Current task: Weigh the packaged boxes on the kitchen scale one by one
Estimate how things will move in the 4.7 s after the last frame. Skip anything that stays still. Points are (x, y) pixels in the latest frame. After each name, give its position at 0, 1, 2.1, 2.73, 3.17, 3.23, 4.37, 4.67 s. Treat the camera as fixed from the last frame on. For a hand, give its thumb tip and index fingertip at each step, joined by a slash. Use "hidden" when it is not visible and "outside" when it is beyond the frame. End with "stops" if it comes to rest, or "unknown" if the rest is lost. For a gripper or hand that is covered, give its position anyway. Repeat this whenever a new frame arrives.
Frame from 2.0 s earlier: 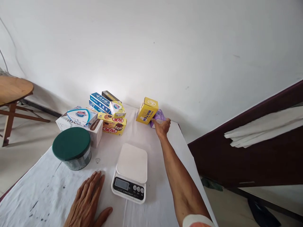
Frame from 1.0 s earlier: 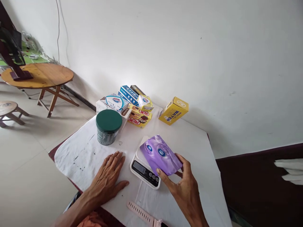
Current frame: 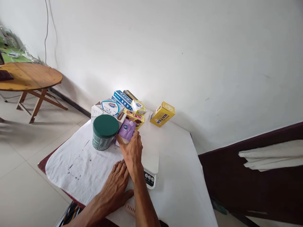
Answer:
tall yellow WATER box: (162, 115) (163, 114) (162, 147) (111, 163) (99, 159) (99, 157) (104, 159) (153, 163)
left hand: (130, 189)/(135, 166) (135, 180)/(137, 159) (137, 202)/(136, 171) outside/(137, 181) (138, 224)/(138, 193) (137, 223)/(139, 195) unknown
right hand: (120, 133)/(132, 130) (161, 111)/(176, 112) (160, 154)/(182, 145) (111, 185)/(129, 149) (99, 182)/(116, 140) (98, 184)/(118, 139) (100, 183)/(124, 145) (153, 186)/(173, 155)

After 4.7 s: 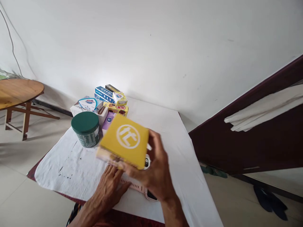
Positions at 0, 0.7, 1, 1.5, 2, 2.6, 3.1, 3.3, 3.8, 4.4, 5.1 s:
tall yellow WATER box: (124, 143) (148, 130) (148, 129) (157, 100) (154, 101) stops
jar with green lid: (87, 129) (87, 129) (87, 129) (87, 129) (87, 129) (87, 129) (89, 127) (131, 127) (144, 131) (154, 130) (167, 108)
left hand: (127, 178)/(127, 169) (127, 166)/(126, 146) (126, 166)/(125, 147) (125, 164)/(125, 146) (127, 165)/(126, 146) (125, 165)/(124, 149) (125, 165)/(126, 151) (125, 167)/(126, 151) (125, 165)/(125, 148) (125, 164)/(126, 147) (127, 164)/(126, 147)
right hand: (121, 162)/(140, 132) (147, 141)/(164, 122) (145, 142)/(155, 128) (152, 105)/(165, 103) (145, 104)/(160, 103) (68, 134)/(96, 110) (74, 132)/(103, 108) (118, 127)/(142, 109) (136, 130)/(158, 116) (145, 133)/(153, 128) (158, 108)/(170, 107)

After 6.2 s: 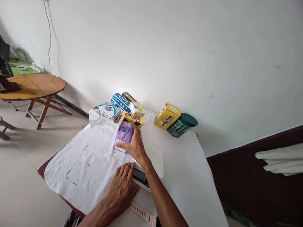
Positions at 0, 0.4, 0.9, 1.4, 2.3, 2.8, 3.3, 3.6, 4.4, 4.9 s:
purple tissue pack: (124, 135) (124, 133) (133, 137) (155, 150) (205, 144) (198, 134) (192, 126) (189, 129) stops
white and blue soap box: (108, 111) (108, 111) (108, 111) (108, 111) (108, 111) (108, 111) (108, 111) (108, 111) (109, 112) (154, 156)
left hand: (132, 187)/(136, 165) (133, 185)/(138, 169) (132, 184)/(137, 167) (133, 184)/(137, 164) (133, 179)/(136, 163) (137, 180)/(138, 162) (136, 180)/(139, 162) (136, 183)/(138, 163) (132, 189)/(136, 165) (133, 185)/(136, 164)
right hand: (118, 143)/(134, 124) (116, 136)/(135, 125) (134, 141)/(142, 138) (152, 158)/(172, 149) (200, 146)/(213, 151) unknown

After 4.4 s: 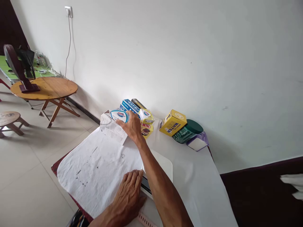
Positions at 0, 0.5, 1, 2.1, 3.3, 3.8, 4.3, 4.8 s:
white and blue soap box: (120, 117) (163, 166) (161, 172) (181, 112) (183, 113) stops
white and yellow soap box: (147, 116) (147, 116) (147, 116) (147, 116) (161, 172) (169, 168) (205, 121) (200, 120)
left hand: (139, 198)/(144, 173) (140, 194)/(145, 172) (141, 191)/(147, 172) (143, 194)/(145, 170) (142, 192)/(147, 172) (142, 190)/(146, 171) (143, 189)/(146, 169) (144, 191)/(146, 169)
right hand: (117, 120)/(125, 113) (160, 169)/(167, 159) (164, 180)/(173, 167) (177, 111)/(188, 109) (161, 180)/(174, 165) (171, 176)/(178, 166) (202, 125)/(212, 124) (196, 120)/(212, 119)

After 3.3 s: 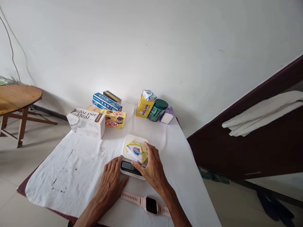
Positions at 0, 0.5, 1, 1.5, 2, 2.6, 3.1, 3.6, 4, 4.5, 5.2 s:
white and yellow soap box: (137, 151) (142, 146) (167, 98) (163, 98) stops
white Super Meal box: (87, 124) (87, 124) (87, 124) (87, 124) (87, 123) (109, 121) (144, 142) (151, 135) (153, 118) (150, 119) (149, 118)
right hand: (136, 158)/(144, 141) (143, 152)/(148, 142) (165, 101)/(171, 99) (158, 98)/(169, 94) (88, 127)/(97, 110) (111, 130)/(121, 117) (150, 153)/(162, 134) (158, 145)/(164, 136) (157, 124)/(162, 118) (156, 122)/(166, 115) (119, 119)/(124, 116)

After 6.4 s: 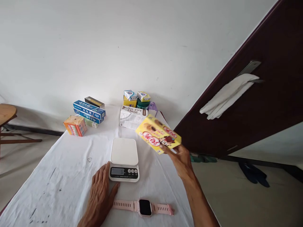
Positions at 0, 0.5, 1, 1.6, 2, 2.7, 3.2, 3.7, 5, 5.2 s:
yellow chocolate snack box: (158, 134) (155, 122) (152, 120) stops
small orange box: (75, 125) (75, 125) (75, 125) (91, 132) (106, 138) (124, 150) (147, 136) (145, 134) (137, 133) (137, 133)
blue toothpaste box: (89, 109) (89, 109) (89, 109) (89, 109) (89, 109) (89, 109) (89, 109) (89, 109) (93, 117) (115, 140)
left hand: (113, 180)/(110, 164) (113, 181)/(109, 163) (113, 184)/(110, 162) (114, 187)/(112, 165) (113, 186)/(111, 165) (114, 181)/(110, 164) (113, 181)/(110, 163) (113, 182)/(109, 163) (113, 187)/(111, 164) (113, 186)/(110, 165)
right hand: (160, 145)/(164, 137) (151, 128)/(158, 129) (132, 126)/(135, 121) unknown

